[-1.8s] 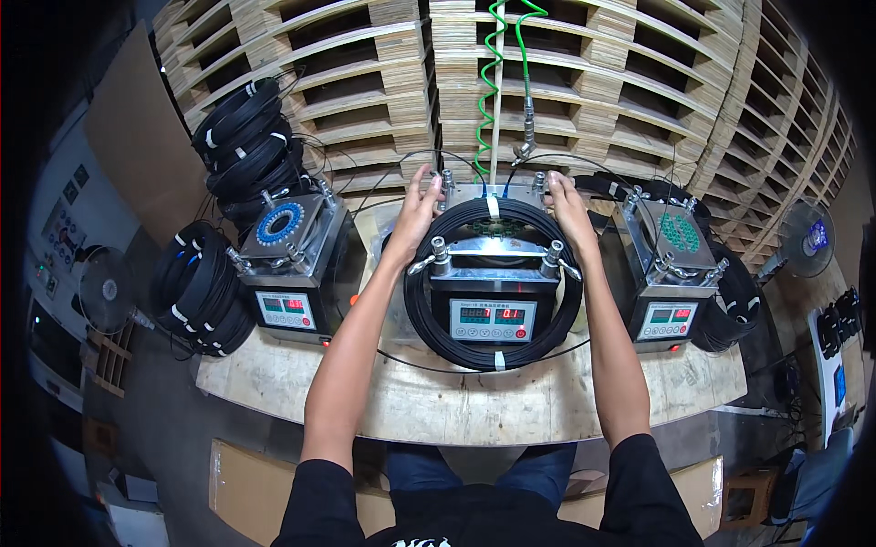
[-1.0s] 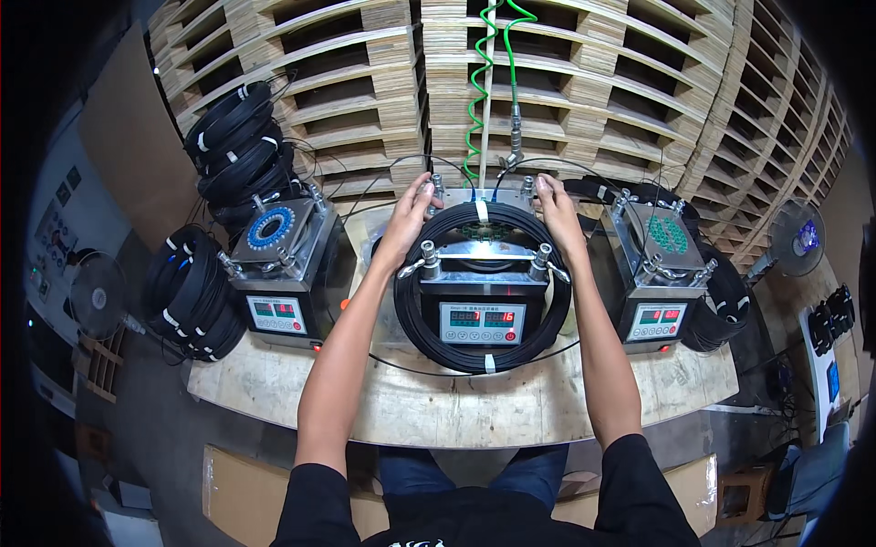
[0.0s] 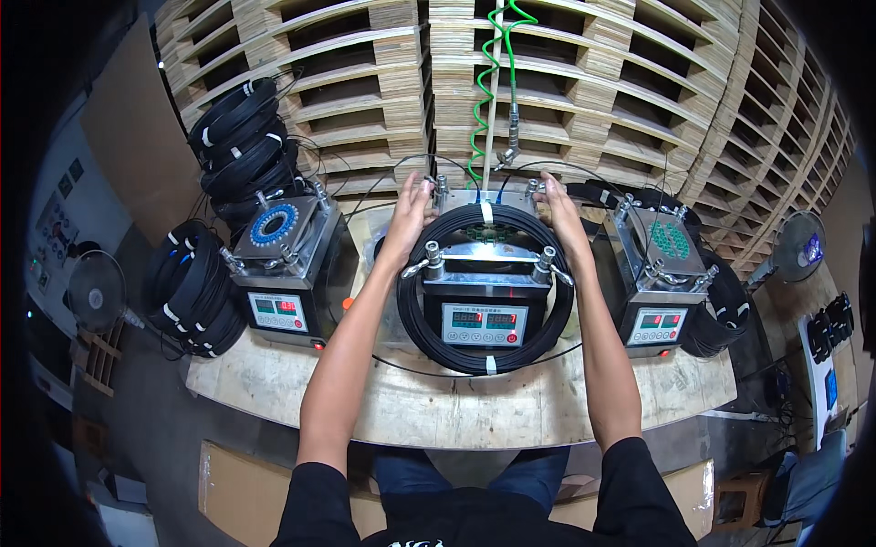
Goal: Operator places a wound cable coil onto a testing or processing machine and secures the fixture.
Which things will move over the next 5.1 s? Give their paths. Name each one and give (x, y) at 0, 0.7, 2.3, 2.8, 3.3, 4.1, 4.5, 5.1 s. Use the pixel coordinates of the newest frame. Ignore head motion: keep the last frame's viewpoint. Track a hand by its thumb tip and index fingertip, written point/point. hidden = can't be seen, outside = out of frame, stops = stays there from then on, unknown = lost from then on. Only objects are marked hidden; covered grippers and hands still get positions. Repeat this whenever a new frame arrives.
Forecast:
left hand: (423, 184)/(416, 173) (428, 185)/(426, 175) (419, 176)/(428, 174) (408, 176)/(418, 173) (437, 162)/(451, 177) (422, 170)/(423, 175) (429, 168)/(412, 165) (432, 170)/(412, 169)
right hand: (550, 180)/(541, 174) (550, 179)/(546, 169) (551, 181)/(551, 170) (554, 181)/(542, 176) (530, 173)/(518, 173) (543, 174)/(536, 178) (563, 170)/(548, 177) (548, 172)/(535, 175)

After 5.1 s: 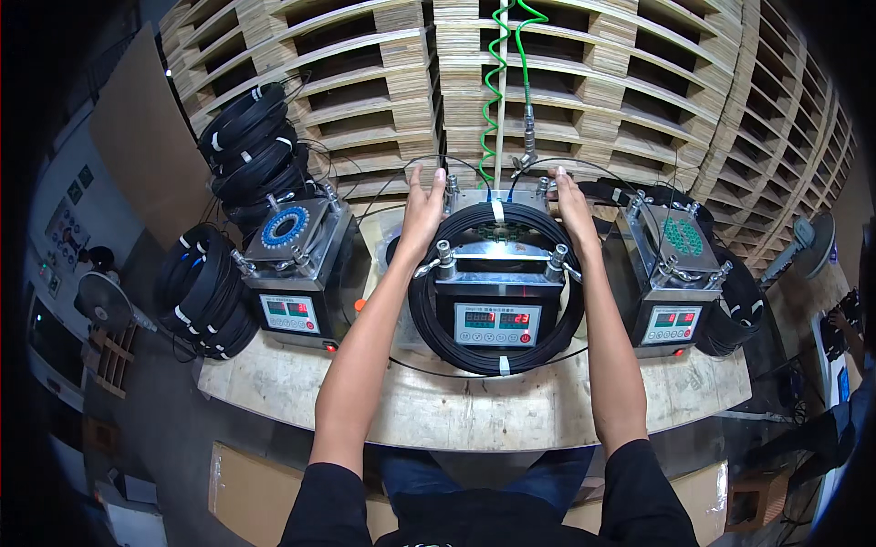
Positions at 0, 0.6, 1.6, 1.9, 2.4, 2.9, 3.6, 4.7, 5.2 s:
left hand: (442, 170)/(422, 170) (429, 170)/(408, 170) (446, 177)/(433, 166) (439, 178)/(425, 177) (448, 181)/(444, 175) (441, 179)/(434, 174) stops

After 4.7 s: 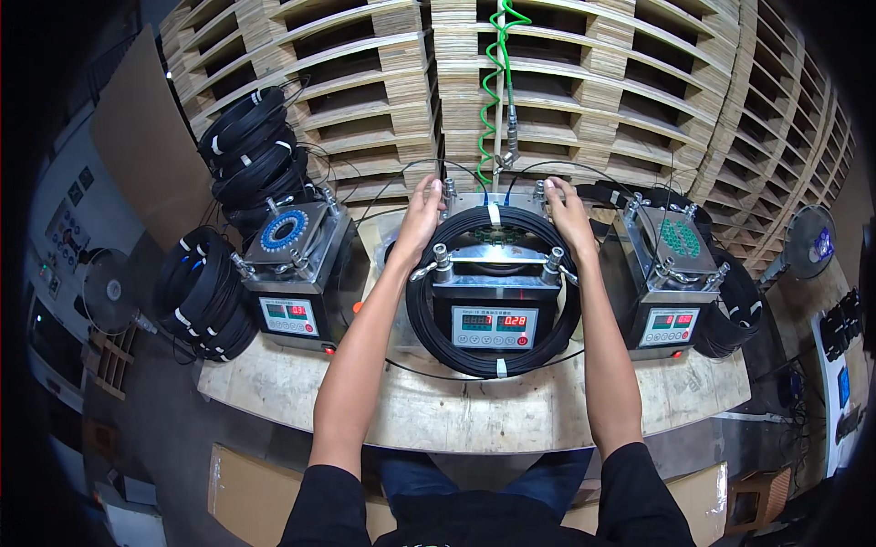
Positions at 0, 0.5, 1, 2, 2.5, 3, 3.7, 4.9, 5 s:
metal clamp lever: hidden hidden hidden hidden (552, 187) (552, 187) (548, 191) (531, 185) (526, 183)
left hand: (440, 184)/(433, 177) (439, 185)/(433, 175) (435, 183)/(420, 179) (436, 185)/(431, 177) (420, 181)/(412, 180) (432, 185)/(425, 179) (423, 189)/(421, 188) (432, 191)/(426, 187) (426, 193)/(420, 189)
right hand: (547, 181)/(552, 180) (551, 181)/(550, 184) (552, 184)/(548, 184) (564, 183)/(561, 184) (555, 182)/(552, 179) (561, 186)/(562, 182) (545, 172)/(554, 193) (526, 180)/(541, 170) (525, 167)/(518, 189)

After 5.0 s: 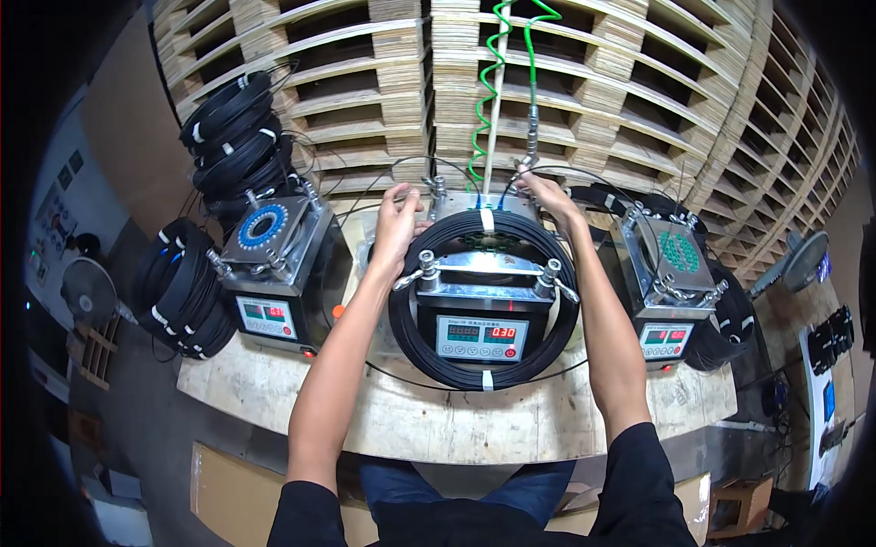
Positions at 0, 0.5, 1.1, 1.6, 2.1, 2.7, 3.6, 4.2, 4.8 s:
metal clamp lever: (407, 280) (407, 280) (407, 280) (407, 280) (407, 280) (442, 279) stops
metal clamp lever: (567, 291) (567, 291) (567, 291) (567, 291) (567, 291) (567, 290) (532, 288) (529, 281) (529, 281)
left hand: (414, 192)/(408, 186) (426, 175)/(436, 174) (414, 166)/(439, 180) (426, 208)/(431, 193) (397, 271)/(391, 270) (460, 277)/(395, 211) (445, 275)/(420, 229) (430, 257)/(423, 224) (465, 198)/(465, 183)
right hand: (521, 168)/(512, 189) (532, 197)/(537, 181) (535, 197)/(542, 182) (536, 197)/(543, 180) (547, 210)/(549, 193) (575, 281)/(575, 298) (519, 300)/(529, 285) (562, 240)/(562, 256) (505, 218)/(506, 209)

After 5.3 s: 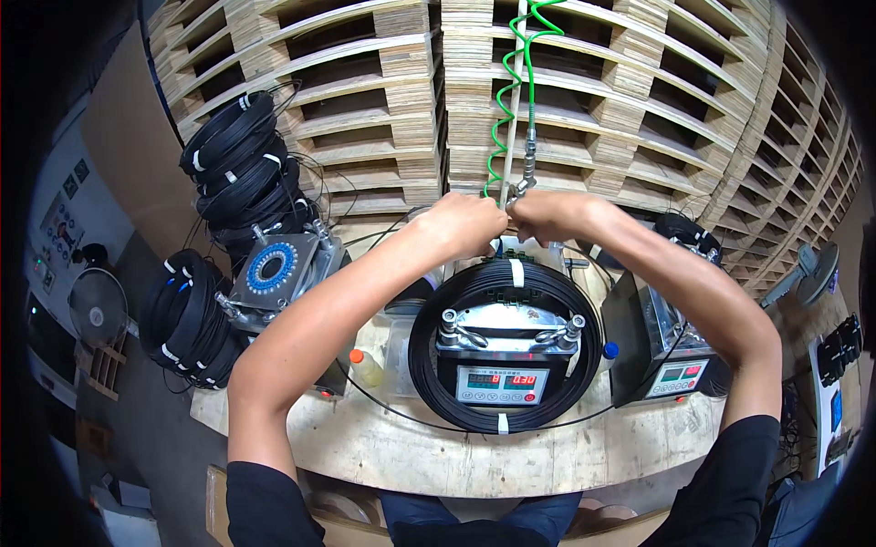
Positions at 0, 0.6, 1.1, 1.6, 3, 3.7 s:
black cable coil: (505, 346) (505, 346) (505, 346) (501, 345) (480, 467) (462, 473)
left hand: (484, 251)/(479, 236) (494, 257)/(491, 245) (516, 207)/(515, 201) (487, 250)/(485, 240) (454, 423)/(454, 391) (448, 432)/(440, 415)
right hand: (531, 234)/(527, 233) (530, 255)/(539, 252) (542, 249)/(544, 222) (538, 248)/(526, 227) (526, 420)/(519, 394) (487, 432)/(490, 416)

